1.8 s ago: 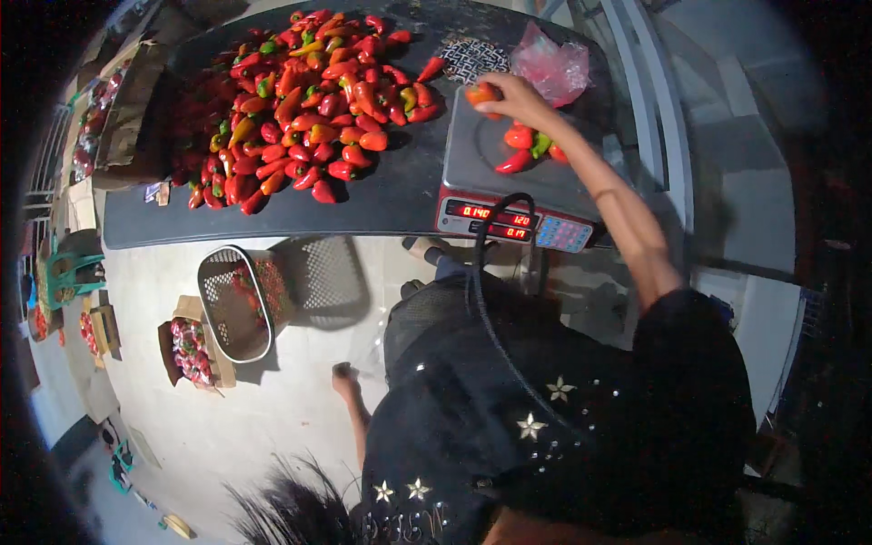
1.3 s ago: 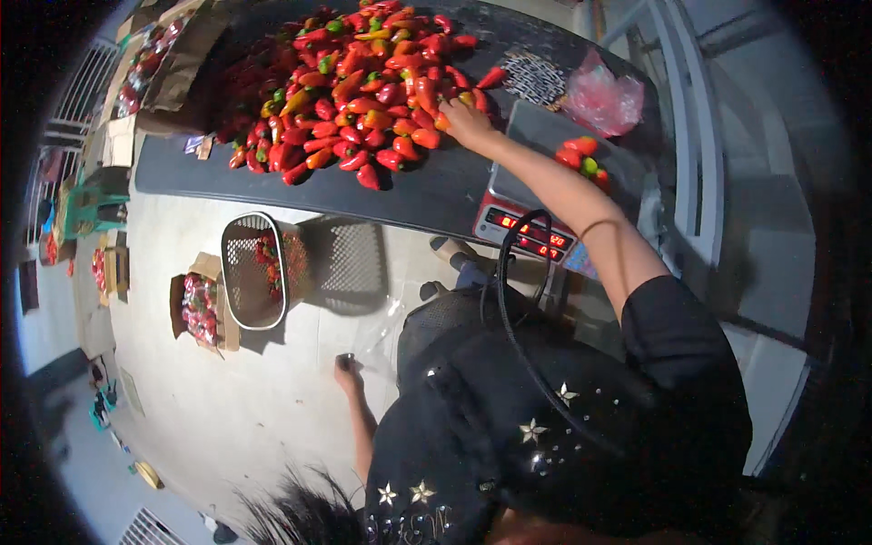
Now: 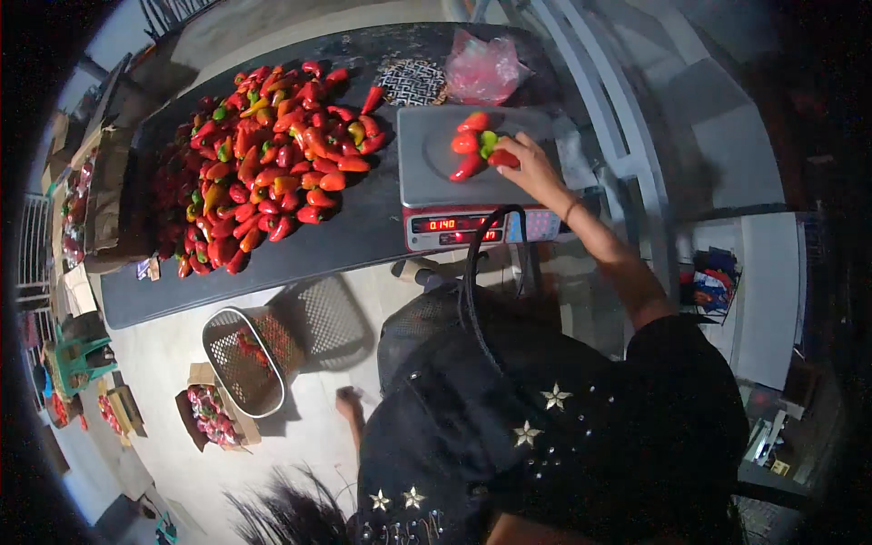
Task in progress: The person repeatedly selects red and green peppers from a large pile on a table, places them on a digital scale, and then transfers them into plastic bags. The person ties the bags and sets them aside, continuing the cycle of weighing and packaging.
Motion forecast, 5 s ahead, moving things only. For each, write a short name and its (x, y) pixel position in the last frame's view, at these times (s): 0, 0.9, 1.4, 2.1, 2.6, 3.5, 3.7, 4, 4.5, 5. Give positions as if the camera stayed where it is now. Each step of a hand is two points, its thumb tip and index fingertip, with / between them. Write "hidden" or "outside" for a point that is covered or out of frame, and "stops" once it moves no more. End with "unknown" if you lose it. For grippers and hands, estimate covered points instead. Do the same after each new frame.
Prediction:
clear plastic bag: (365, 395) (284, 345) (284, 347) (240, 305) (233, 308) (252, 334) (240, 312) (228, 300) (226, 293) (237, 322)
left hand: (350, 390)/(350, 388) (256, 357)/(244, 347) (262, 345)/(252, 332) (192, 435)/(191, 385) (212, 407)/(213, 402) (187, 304)/(185, 299) (184, 300)/(187, 292) (175, 300)/(179, 290) (174, 303)/(186, 293) (177, 321)/(192, 317)
right hand: (500, 167)/(497, 145) (507, 152)/(507, 132) (409, 147)/(396, 130) (194, 310)/(197, 301) (223, 241)/(219, 233) (195, 281)/(206, 271) (187, 281)/(199, 278) (184, 282)/(195, 278) (180, 272)/(195, 270) (194, 301)/(201, 300)

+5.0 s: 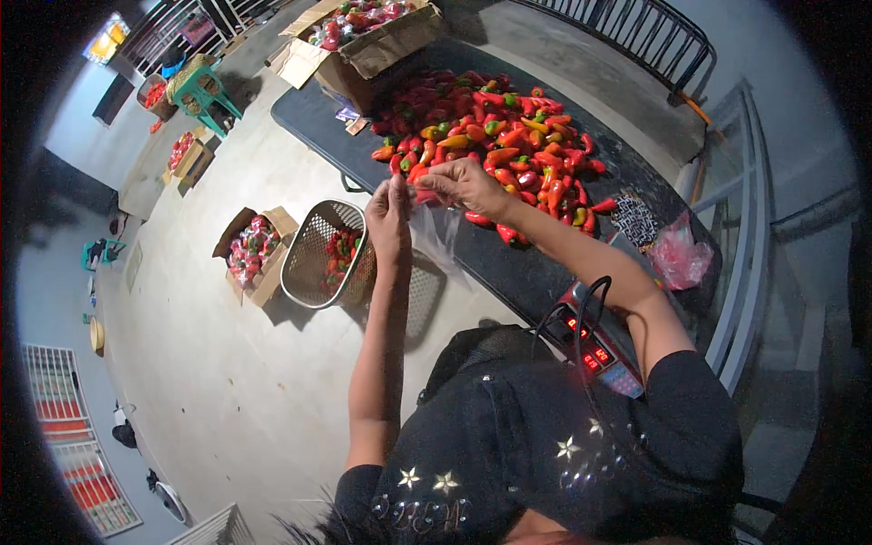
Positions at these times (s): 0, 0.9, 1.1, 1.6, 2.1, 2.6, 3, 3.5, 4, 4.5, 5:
clear plastic bag: (435, 234) (461, 226) (459, 226) (452, 218) (470, 226) (472, 225) (476, 233) (489, 228) (481, 226) (469, 233) (467, 237)
left hand: (400, 180)/(409, 192) (417, 178)/(421, 181) (415, 173)/(418, 187) (414, 174)/(423, 182) (429, 173)/(432, 179) (432, 172)/(436, 174) (433, 173)/(435, 179) (441, 179)/(441, 185) (446, 186)/(440, 182) (442, 189)/(436, 188) (446, 193)/(452, 194)
right hand: (426, 187)/(427, 192) (439, 161)/(446, 173) (442, 159)/(447, 171) (439, 157)/(437, 171) (444, 159)/(443, 172) (456, 157)/(454, 173) (449, 167)/(448, 173) (444, 163)/(447, 175) (446, 170)/(454, 178) (453, 185)/(456, 176) (461, 187)/(458, 191)

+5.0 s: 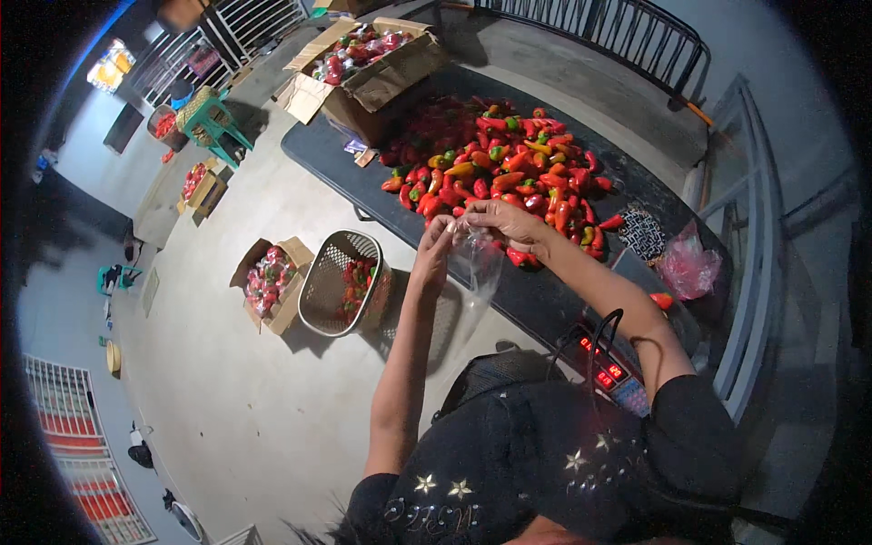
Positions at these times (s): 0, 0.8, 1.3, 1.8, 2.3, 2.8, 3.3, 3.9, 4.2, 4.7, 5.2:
clear plastic bag: (476, 266) (478, 251) (460, 238) (459, 245) (480, 241) (500, 272) (492, 257) (471, 303) (482, 334) (539, 296) (538, 282)
left hand: (453, 224)/(458, 224) (470, 233)/(483, 233) (424, 214)/(446, 206) (425, 216)/(442, 212) (433, 214)/(455, 206) (450, 233)/(467, 230) (458, 237)/(476, 235) (434, 288)/(439, 301) (472, 315)/(466, 314) (512, 285)/(517, 281) (511, 293)/(520, 282)
right hand: (467, 217)/(464, 222) (502, 182)/(498, 188) (494, 192)/(481, 201) (486, 220)/(469, 224) (492, 226)/(479, 231) (512, 249)/(505, 262) (512, 263)/(507, 271) (492, 296)/(496, 304) (488, 344)/(491, 333) (662, 300)/(664, 295) (651, 300)/(649, 287)

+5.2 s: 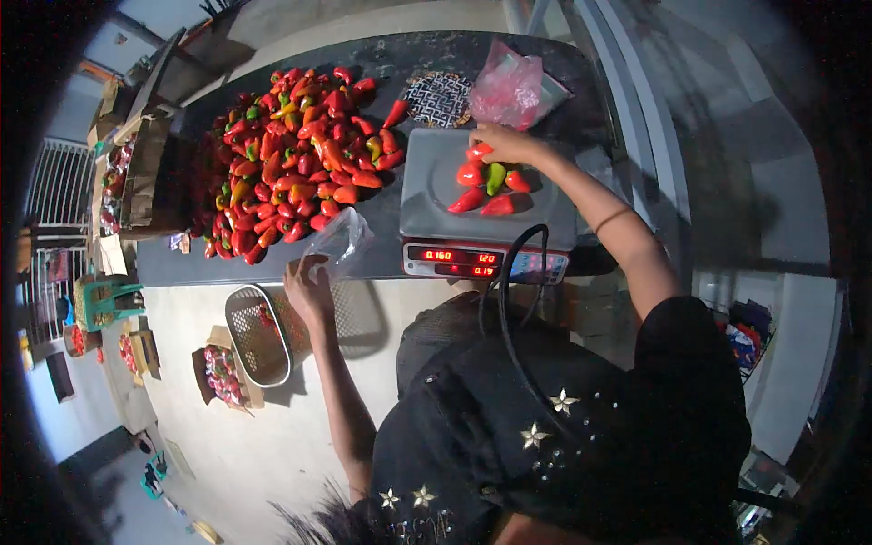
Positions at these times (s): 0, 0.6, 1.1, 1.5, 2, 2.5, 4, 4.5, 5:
clear plastic bag: (337, 243) (338, 231) (318, 213) (324, 193) (325, 190) (314, 218) (369, 218) (377, 229) (379, 234)
plump red pepper: (480, 151) (461, 189) (472, 166) (347, 196) (350, 194) hidden hidden hidden hidden
long red pepper: (467, 202) (467, 202) (461, 203) (343, 217) hidden hidden hidden hidden hidden
tapered red pepper: (500, 206) (500, 206) (500, 206) (500, 206) (500, 206) (500, 206) (500, 206) (490, 205) (475, 211)
left hand: (320, 272)/(319, 258) (323, 251)/(315, 243) (299, 234)/(275, 221) (307, 214)/(294, 203) (332, 239)/(322, 233) (282, 221)/(288, 216) (346, 215)/(347, 219) (360, 226)/(356, 230) (363, 234)/(360, 237)
right hand: (485, 155)/(473, 144) (471, 200)/(461, 187) (471, 200)/(466, 192) (346, 220)/(327, 194) (324, 159)/(317, 158) (341, 213)/(328, 203) (508, 214)/(499, 194) (506, 201)/(507, 199) (486, 216)/(480, 204)

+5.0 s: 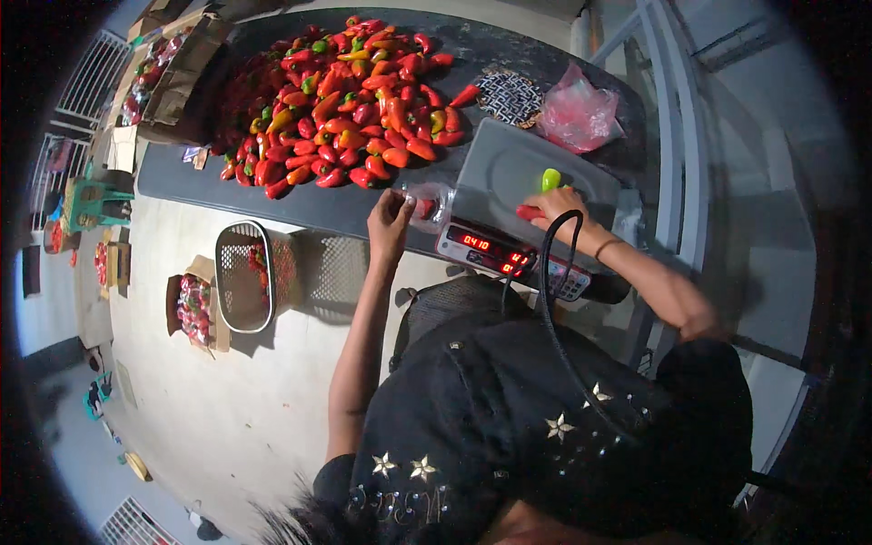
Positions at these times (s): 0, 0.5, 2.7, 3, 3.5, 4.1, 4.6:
clear plastic bag: (428, 206) (407, 200) (368, 184) (300, 130) (300, 169) (291, 169) (309, 163)
green pepper: (549, 180) (549, 180) (389, 204) (307, 137) (307, 202) (289, 182) hidden
tapered red pepper: (530, 213) (430, 203) hidden hidden hidden hidden hidden
left hand: (412, 200)/(406, 203) (427, 222)/(422, 221) (326, 164)/(324, 164) (256, 111)/(256, 120) (240, 110)/(249, 117) (227, 130)/(237, 135) (234, 151)/(241, 153)
right hand: (534, 220)/(530, 208) (402, 187)/(402, 198) (366, 181)/(369, 180) (297, 122)/(289, 107) (252, 96)/(248, 77) (275, 142)/(278, 143) (293, 153)/(274, 152)

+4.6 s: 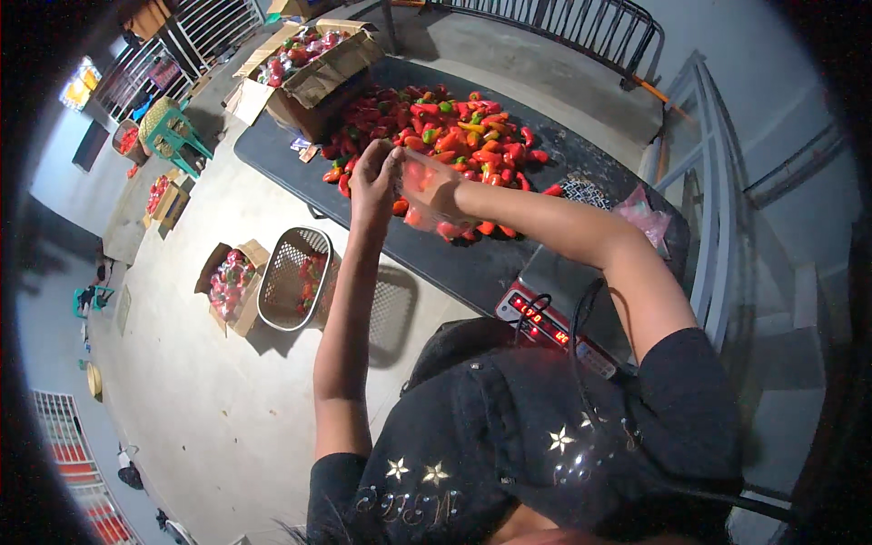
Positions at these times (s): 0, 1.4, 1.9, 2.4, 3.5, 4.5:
clear plastic bag: (432, 195) (457, 200) (443, 186) (453, 197) (428, 189) (427, 213)
green pepper: hidden hidden (438, 189) (464, 204) (432, 207) hidden
left hand: (399, 151)/(400, 156) (437, 157)/(436, 166) (423, 135)/(425, 143) (406, 131)/(412, 137) (414, 91)/(413, 69) (428, 191)/(432, 211)
right hand: (410, 184)/(396, 175) (440, 192)/(435, 176) (435, 176)/(436, 164) (440, 150)/(447, 144) (419, 211)/(403, 200) (490, 0)/(479, 11)

